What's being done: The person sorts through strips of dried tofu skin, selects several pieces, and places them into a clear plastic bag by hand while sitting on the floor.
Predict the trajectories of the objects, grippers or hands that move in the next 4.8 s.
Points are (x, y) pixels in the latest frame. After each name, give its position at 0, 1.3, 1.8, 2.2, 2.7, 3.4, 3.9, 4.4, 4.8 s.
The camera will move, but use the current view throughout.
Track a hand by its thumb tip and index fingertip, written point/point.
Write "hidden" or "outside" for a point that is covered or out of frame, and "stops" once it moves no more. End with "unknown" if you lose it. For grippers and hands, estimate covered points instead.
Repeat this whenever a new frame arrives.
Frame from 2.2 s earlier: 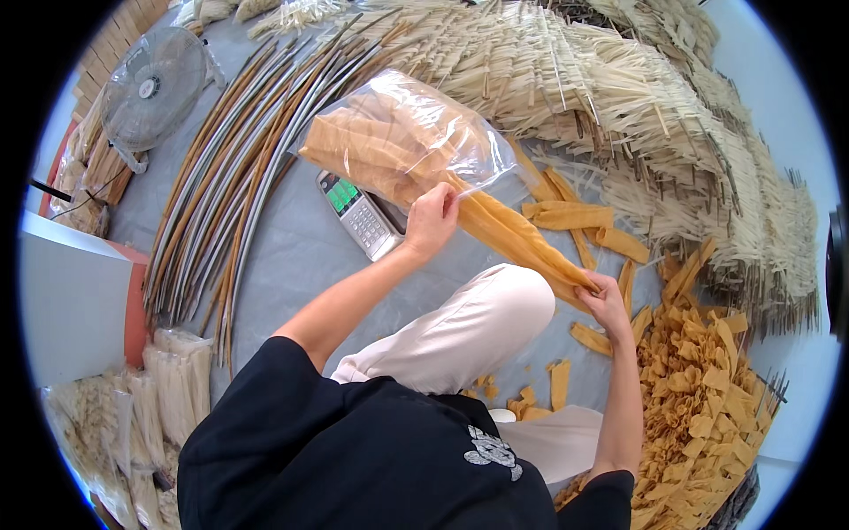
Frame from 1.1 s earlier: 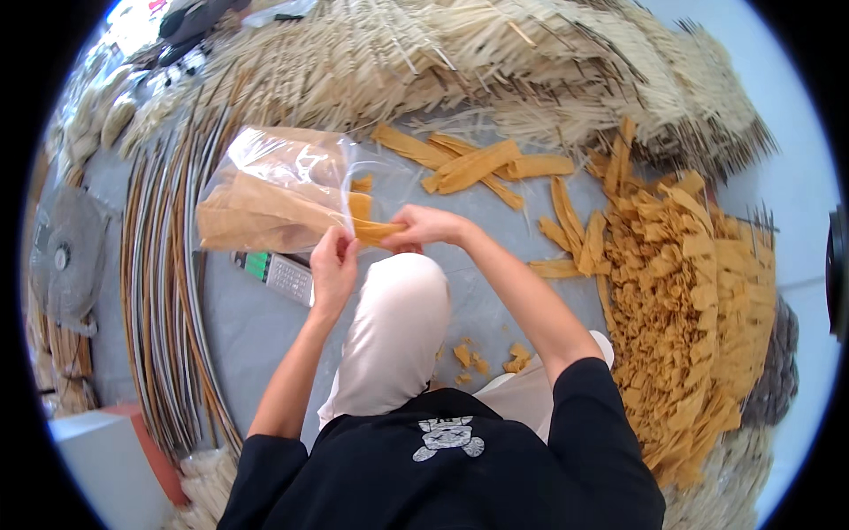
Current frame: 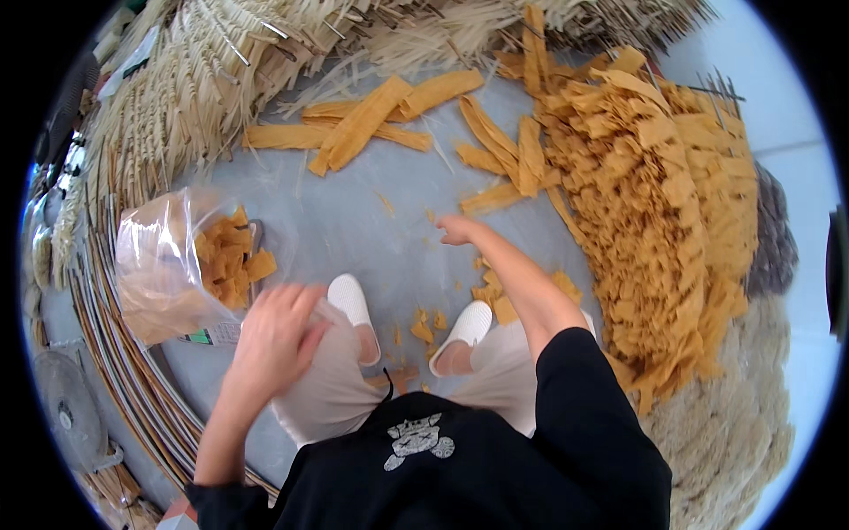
wide flat tofu skin strip: (361, 123) (352, 190) (418, 259) (418, 259) (418, 259) (418, 259) (418, 259) (418, 259) hidden
wrinkled tofu skin strip: (395, 134) (362, 168) (433, 299) stops
V-shaped tofu skin strip: (431, 94) (431, 94) (431, 94) (423, 98) (451, 237) stops
long looped tofu skin strip: (488, 132) (488, 132) (488, 132) (488, 132) (488, 132) (455, 204) (403, 259) (427, 267) (410, 292)
broad folded tofu skin strip: (531, 155) (531, 155) (531, 155) (531, 155) (528, 153) (482, 199) (474, 205) (536, 247) hidden
left hand: (321, 329)/(317, 297) (284, 327)/(275, 304) (290, 338)/(282, 313) (295, 328)/(288, 302) (295, 312)/(292, 288) (313, 349)/(307, 328) (297, 288)/(268, 235) (359, 217)/(361, 198) (347, 229)/(378, 215)
right hand: (442, 243)/(436, 228) (395, 194)/(393, 165) (435, 200)/(433, 189) (418, 168)/(422, 145) (509, 175)/(531, 147) (477, 230)/(472, 221) (490, 282)/(473, 231) (533, 341)/(507, 279) (474, 293)/(464, 271)

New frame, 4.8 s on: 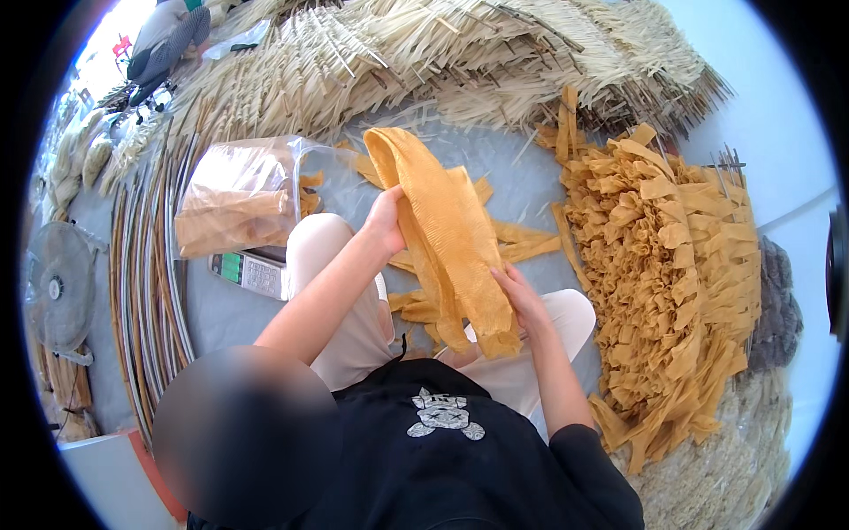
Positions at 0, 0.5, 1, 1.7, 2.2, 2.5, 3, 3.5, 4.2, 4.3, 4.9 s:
long looped tofu skin strip: (444, 238) (433, 244) (440, 255) (448, 263) stops
left hand: (413, 183)/(435, 183) (440, 211)/(448, 201) (444, 234)/(417, 213) (461, 259)/(431, 225) (457, 259)/(426, 225) (458, 259)/(430, 223) (460, 258)/(436, 223) (462, 260)/(440, 223) stops
right hand: (490, 269)/(484, 262) (444, 261)/(463, 219) (463, 259)/(464, 233) (480, 266)/(479, 269) (478, 267)/(487, 268) (479, 273)/(486, 277) (479, 271)/(485, 277) (480, 270)/(484, 276) (478, 266)/(473, 271) (477, 266)/(473, 272) (476, 269)/(481, 274)

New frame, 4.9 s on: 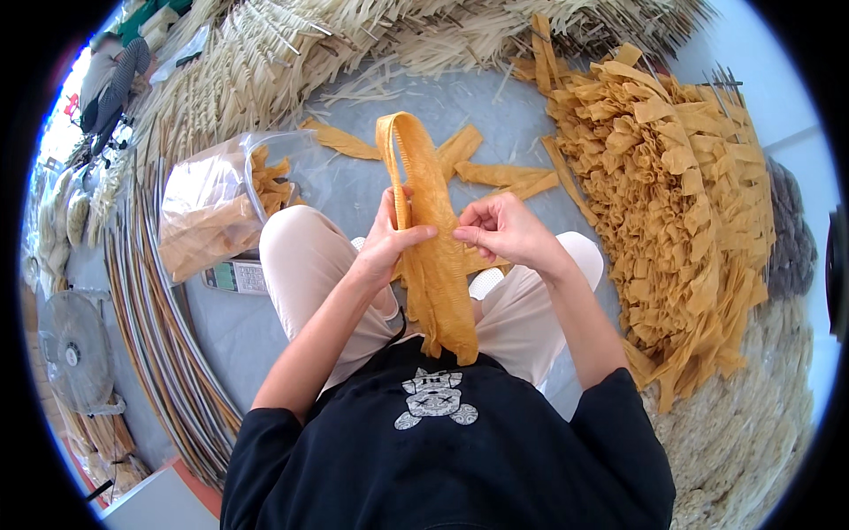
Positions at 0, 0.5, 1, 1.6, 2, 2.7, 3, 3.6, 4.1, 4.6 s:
long looped tofu skin strip: (428, 236) (427, 239) (429, 235) (403, 240) (413, 239) (423, 242) (424, 241) (401, 228) (382, 186) (381, 218)
left hand: (433, 229)/(414, 188) (429, 230)/(423, 191) (435, 225)/(432, 187) (397, 224)/(421, 190) (403, 223)/(435, 186) (424, 226)/(446, 194) (418, 223)/(436, 195) (368, 185)/(417, 177) (359, 154)/(343, 145) (273, 210)/(234, 184)
right hand: (455, 234)/(462, 238) (451, 236)/(458, 240) (465, 219)/(467, 225) (588, 181)/(591, 177) (473, 230)/(464, 218) (458, 246)/(458, 236) (455, 241)/(459, 236) (458, 241)/(484, 188) (428, 278)/(435, 227) (429, 256)/(419, 217)

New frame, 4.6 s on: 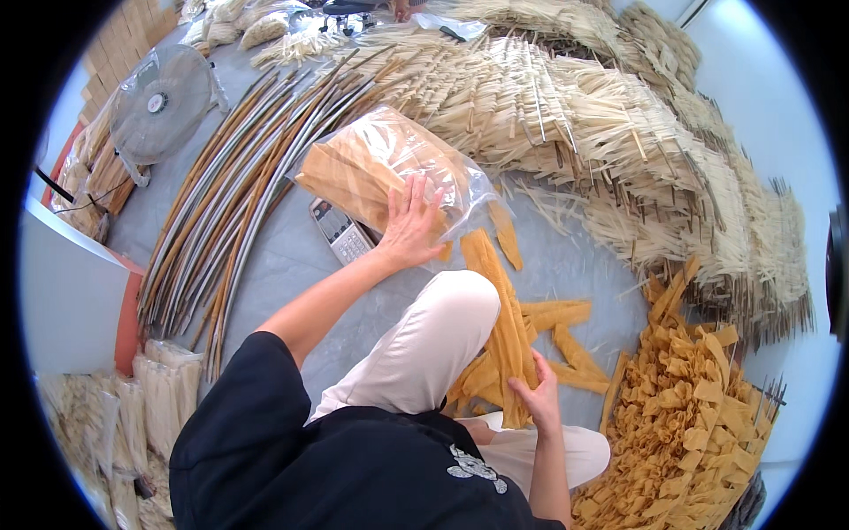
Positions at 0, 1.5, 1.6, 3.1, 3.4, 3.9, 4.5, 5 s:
long looped tofu skin strip: (504, 325) (443, 205) (444, 207) hidden hidden hidden hidden hidden
broad folded tofu skin strip: hidden hidden hidden (515, 360) (520, 358) (497, 355) (483, 354) (483, 354)
left hand: (440, 237)/(439, 189) (459, 233)/(455, 230) (462, 233)/(458, 230) (487, 316)/(492, 297) (497, 316)/(502, 296) (500, 316)/(504, 296) (496, 313)/(503, 294) (505, 317)/(511, 297)
right hand: (510, 380)/(526, 348) (480, 230)/(472, 231) (485, 233)/(476, 234) (469, 397)/(469, 394) (462, 385)/(473, 381) (464, 368)/(483, 370) (482, 377)/(489, 378) (499, 385)/(502, 388)

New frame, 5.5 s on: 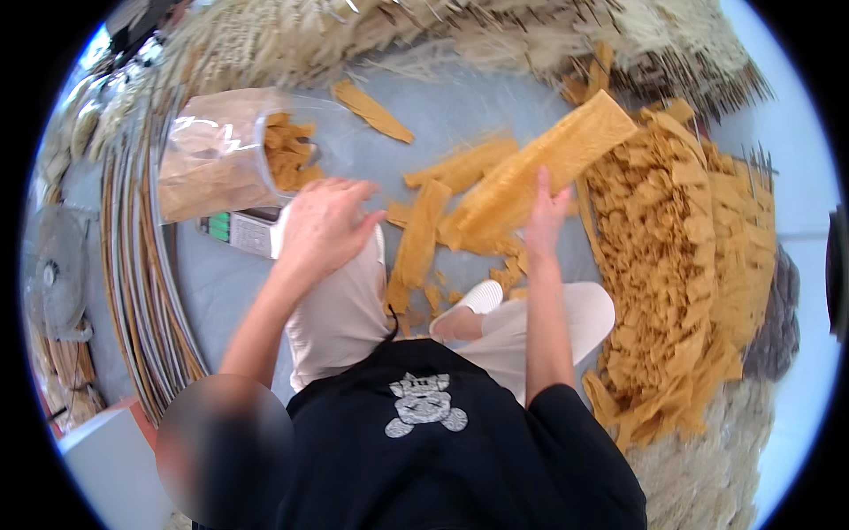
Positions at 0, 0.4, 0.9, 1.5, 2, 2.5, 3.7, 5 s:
wide flat tofu skin strip: (537, 172) (401, 211) (389, 194) (325, 183) (230, 136) (225, 144) hidden hidden
left hand: (381, 212)/(375, 191) (427, 180)/(425, 152) (322, 134)/(277, 105) (289, 121)/(286, 122) (304, 134)/(298, 135) (306, 145)/(300, 134) (382, 203)/(360, 200) (357, 213)/(354, 186)
right hand: (540, 177)/(554, 167) (464, 231)/(475, 183) (475, 254)/(469, 227) (425, 204)/(412, 191) (314, 136)/(312, 136) (336, 152)/(328, 135) (448, 279)/(448, 271) (458, 245)/(463, 232)

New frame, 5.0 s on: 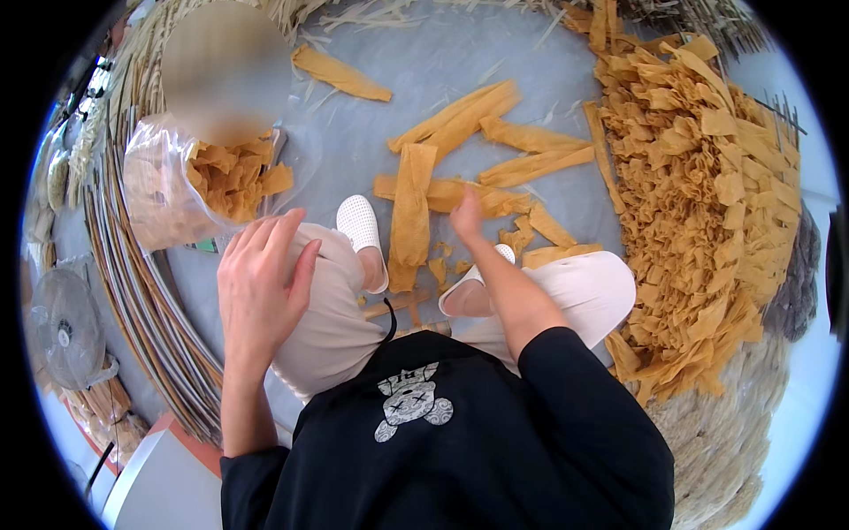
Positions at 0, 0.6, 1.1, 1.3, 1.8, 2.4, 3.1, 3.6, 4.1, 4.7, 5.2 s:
clear plastic bag of tofu skin: (199, 179) (199, 179) (199, 179) (199, 179) (173, 189) (173, 184) (167, 199) (160, 214) (149, 222) (142, 234) (143, 261)
broad folded tofu skin strip: (411, 216) (407, 213) (393, 165) (352, 199) (273, 184) (257, 179) (259, 200) (229, 217) (169, 197) (157, 194) hidden
left hand: (310, 246)/(298, 214) (318, 240)/(308, 211) (247, 204)/(200, 191) (259, 191)/(201, 190) (206, 180)/(199, 172) (205, 182)/(177, 165) (227, 181)/(224, 183) (228, 186)/(224, 188) (230, 195)/(229, 196) (232, 192)/(230, 197) (277, 237)/(248, 227)
right hand: (459, 204)/(463, 188) (406, 224)/(411, 219) (435, 182)/(430, 163) (417, 193)/(408, 174) (336, 159)/(319, 139) (306, 142)/(294, 133) (234, 163)/(239, 153) (297, 200)/(295, 164) (230, 180)/(216, 154) (229, 176)/(198, 173) (308, 194)/(284, 172)

